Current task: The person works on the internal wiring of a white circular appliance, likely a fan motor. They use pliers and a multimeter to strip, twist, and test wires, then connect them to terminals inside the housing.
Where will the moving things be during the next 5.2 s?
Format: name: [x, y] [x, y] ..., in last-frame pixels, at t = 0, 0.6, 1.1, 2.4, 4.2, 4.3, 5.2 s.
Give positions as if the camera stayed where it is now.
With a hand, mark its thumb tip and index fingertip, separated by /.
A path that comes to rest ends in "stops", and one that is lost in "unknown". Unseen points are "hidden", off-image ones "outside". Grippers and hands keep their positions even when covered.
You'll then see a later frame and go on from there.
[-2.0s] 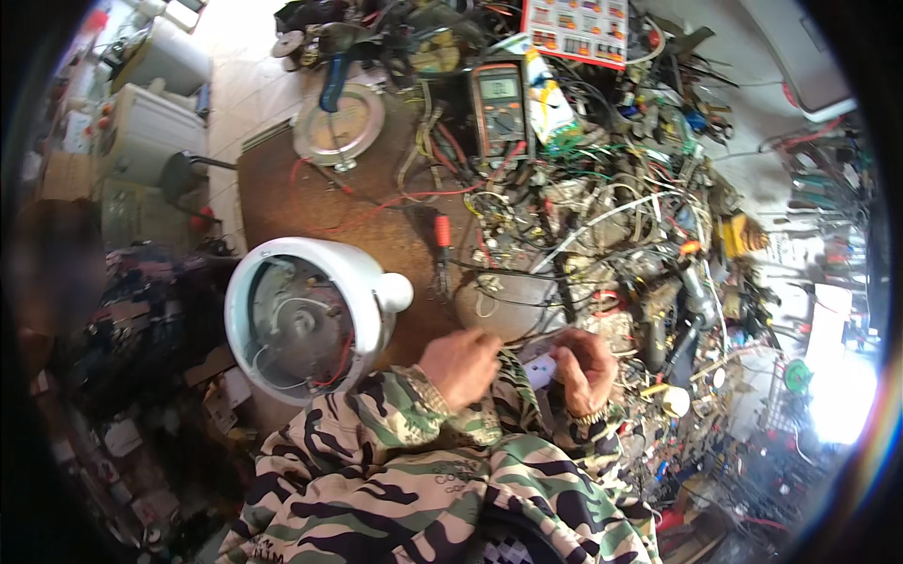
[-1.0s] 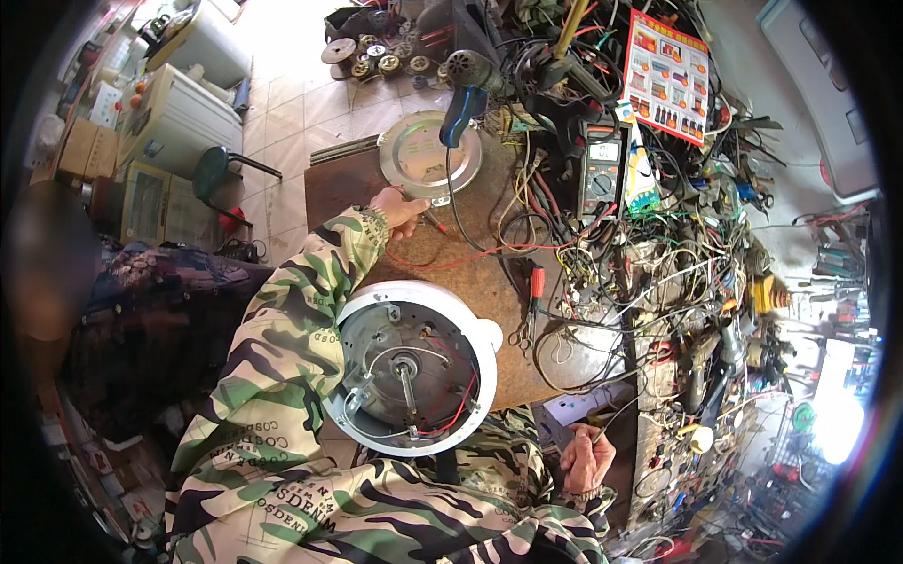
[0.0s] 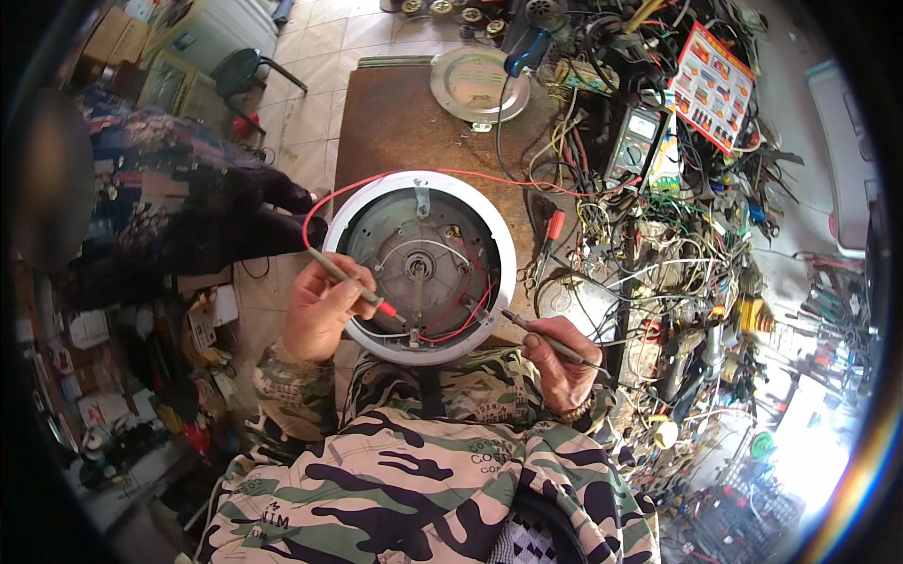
red multimeter probe: [353, 285] [405, 300] [423, 306] [421, 300] [423, 311] [421, 311] [430, 321]
black multimeter probe: [547, 340] [520, 326] [499, 321] [524, 278] [517, 276] [518, 276] [500, 323]
left hand: [349, 281]/[355, 270] [413, 299]/[411, 286] [429, 308]/[436, 286] [420, 311]/[436, 289] [424, 314]/[435, 289] [426, 313]/[435, 289] [436, 317]/[439, 293]
right hand: [528, 339]/[527, 325] [503, 322]/[508, 305] [485, 315]/[491, 297] [501, 273]/[502, 268] [505, 272]/[504, 266] [508, 272]/[506, 266] [490, 312]/[493, 295]

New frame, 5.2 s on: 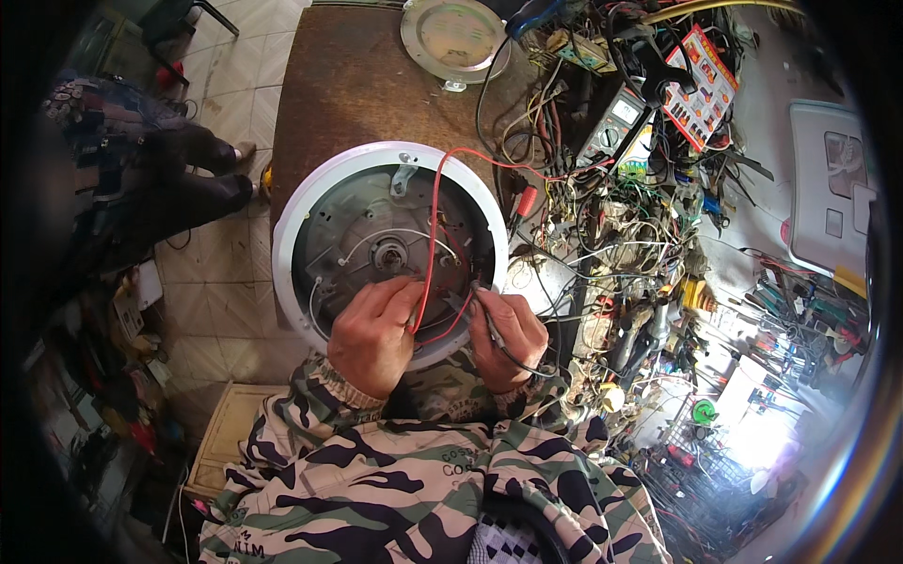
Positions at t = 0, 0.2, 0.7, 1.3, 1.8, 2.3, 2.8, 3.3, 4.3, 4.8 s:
red multimeter probe: [413, 321] [411, 321] [404, 319] [404, 321] [407, 320] [407, 319] [407, 319] [403, 309] [384, 290] [380, 251]
black multimeter probe: [488, 319] [488, 318] [488, 322] [493, 322] [500, 312] [499, 316] [489, 320] [522, 295] [559, 255] hidden
left hand: [413, 312]/[418, 286] [412, 311]/[419, 286] [404, 311]/[414, 283] [407, 308]/[414, 283] [409, 308]/[413, 283] [412, 308]/[415, 282] [411, 307]/[415, 282] [409, 305]/[413, 281] [400, 292]/[395, 280] [388, 266]/[400, 257]
right hand: [474, 305]/[482, 289] [472, 301]/[480, 285] [471, 302]/[481, 287] [478, 304]/[489, 291] [482, 298]/[490, 284] [482, 302]/[491, 289] [475, 301]/[483, 288] [509, 287]/[512, 273] [576, 244]/[565, 244] [510, 277]/[498, 273]

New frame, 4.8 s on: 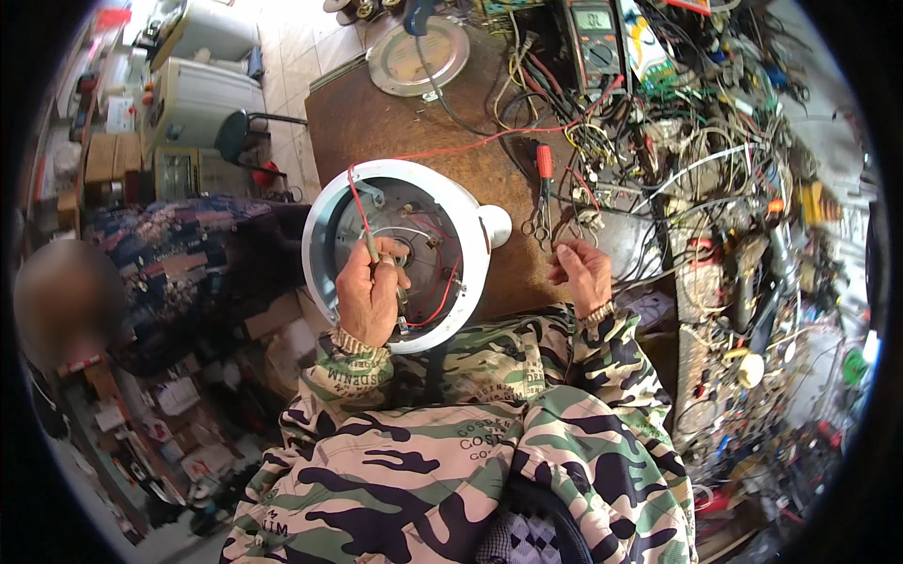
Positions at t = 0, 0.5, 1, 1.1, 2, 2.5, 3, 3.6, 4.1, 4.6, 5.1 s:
white round appliance housing: [398, 254] [403, 257] [402, 255] [403, 257] [403, 259] [401, 258] [404, 256] [408, 255] [420, 246] [429, 237] [415, 246]
red multimeter probe: [374, 254] [407, 221] [415, 229] [418, 231] [396, 239] [400, 237] [387, 243] [386, 220] [406, 215] [417, 204] [376, 228]
left hand: [386, 264]/[395, 254] [408, 233]/[415, 209] [419, 246]/[424, 220] [426, 253]/[430, 222] [407, 256]/[405, 240] [409, 252]/[414, 235] [399, 259]/[401, 242] [396, 243]/[393, 223] [401, 237]/[403, 220] [404, 224]/[405, 208] [380, 242]/[380, 231]
right hand: [562, 246]/[553, 246] [538, 303]/[531, 301] [540, 314]/[533, 312] [539, 313]/[532, 314] [538, 313]/[531, 312] [537, 314]/[530, 314] [557, 276]/[560, 270] [562, 273]/[566, 271] [564, 271]/[568, 267] [565, 272]/[569, 267] [646, 244]/[648, 235]

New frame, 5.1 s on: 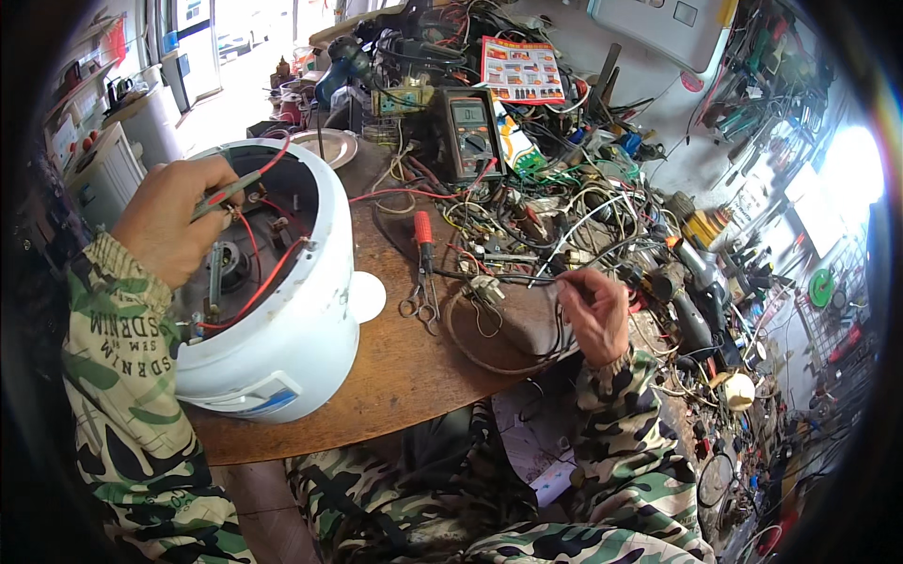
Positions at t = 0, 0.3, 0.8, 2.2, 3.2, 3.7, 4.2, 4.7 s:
white round appliance housing: [261, 282] [277, 287] [259, 285] [260, 281] [227, 267] [226, 274] [220, 247] [216, 233]
red multimeter probe: [226, 193] [212, 201] [195, 197] [259, 186] [263, 214] [266, 252] [224, 242] [195, 248]
red-handled needle-nose pliers: [632, 298] [632, 298] [632, 298] hidden [671, 325] [664, 352] [475, 257] [401, 286]
left hand: [222, 217]/[228, 204] [201, 220]/[209, 207] [185, 208]/[194, 191] [237, 214]/[247, 200] [226, 254]/[232, 216] [261, 257]/[266, 238] [231, 250]/[232, 223] [193, 258]/[196, 237]
right hand: [561, 288]/[559, 283] [530, 353]/[532, 341] [640, 320]/[639, 316] [630, 297]/[633, 293] [687, 325]/[690, 314] [687, 350]/[690, 341] [506, 297]/[505, 284] [431, 311]/[448, 306]

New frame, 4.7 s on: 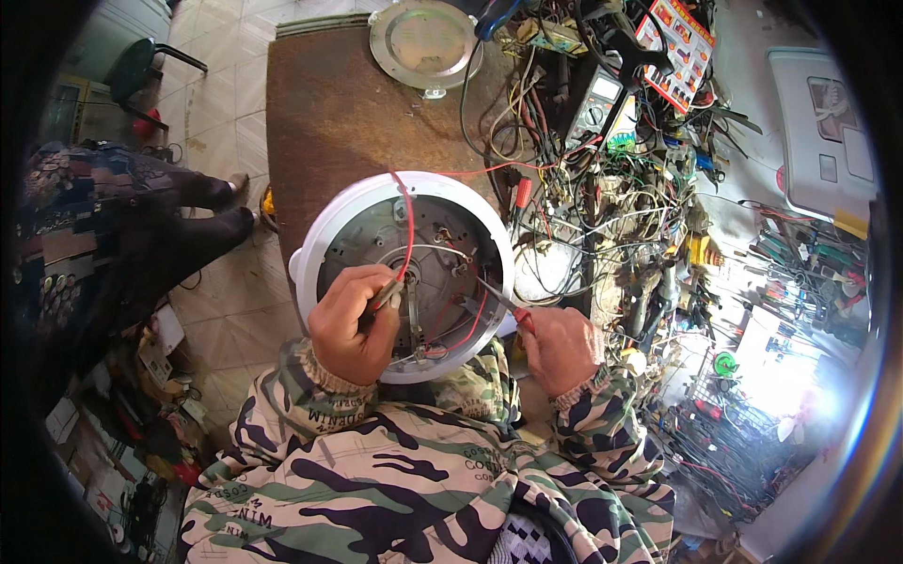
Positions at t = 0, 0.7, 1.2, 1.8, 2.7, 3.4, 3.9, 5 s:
white round appliance housing: [405, 276] [398, 261] stops
red-handled needle-nose pliers: [518, 313] [514, 278] [514, 274] [510, 269] [516, 271] [520, 271] [523, 274] [528, 265]
right hand: [526, 328]/[534, 327] [539, 283]/[541, 262] [541, 281]/[541, 255] [540, 268]/[538, 251] [537, 272]/[545, 267] [541, 270]/[547, 266] [550, 272]/[548, 263] [557, 266]/[554, 242]

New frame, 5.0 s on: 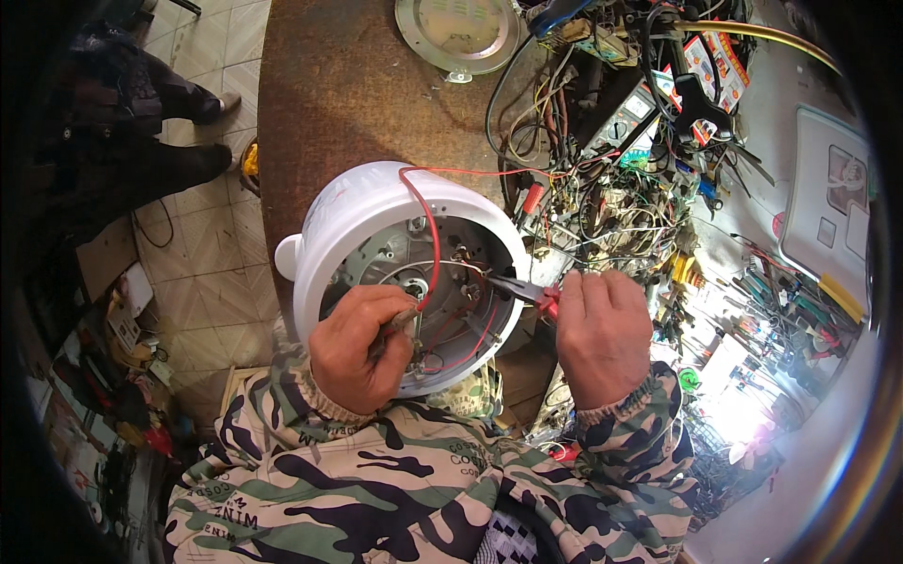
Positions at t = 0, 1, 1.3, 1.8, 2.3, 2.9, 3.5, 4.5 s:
red multimeter probe: [401, 320] [398, 284] [410, 281] stops
red-handled needle-nose pliers: [542, 298] [442, 329] [447, 317] [439, 316] [439, 309] stops
left hand: [397, 327]/[402, 306] [414, 308]/[410, 289] [425, 309]/[419, 284] [429, 311]/[424, 280] [428, 306]/[422, 272] stops
right hand: [570, 301]/[572, 278] [439, 345]/[421, 351] [440, 337]/[425, 350] [430, 339]/[413, 345] [427, 332]/[412, 337] [419, 345]/[409, 317] stops

